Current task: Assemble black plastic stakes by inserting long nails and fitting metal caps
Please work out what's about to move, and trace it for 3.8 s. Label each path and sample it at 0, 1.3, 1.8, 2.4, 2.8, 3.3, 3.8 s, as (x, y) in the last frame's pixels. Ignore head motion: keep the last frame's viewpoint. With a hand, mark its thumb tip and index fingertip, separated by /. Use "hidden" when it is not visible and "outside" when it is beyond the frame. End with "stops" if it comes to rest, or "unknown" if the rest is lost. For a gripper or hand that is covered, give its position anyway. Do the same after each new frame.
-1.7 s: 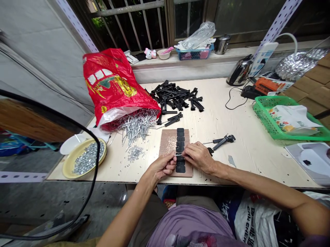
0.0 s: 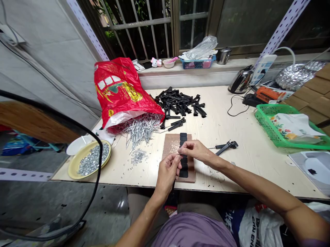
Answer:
black plastic stake with long nail: (175, 165) (173, 170) (174, 168) (174, 168) (174, 168) (174, 172) (171, 172)
right hand: (178, 150)/(183, 155) (181, 148)/(178, 149) (182, 152)/(179, 146) (183, 155)/(179, 152) (184, 156)/(179, 153) (185, 160)/(182, 158) (184, 159)/(179, 158)

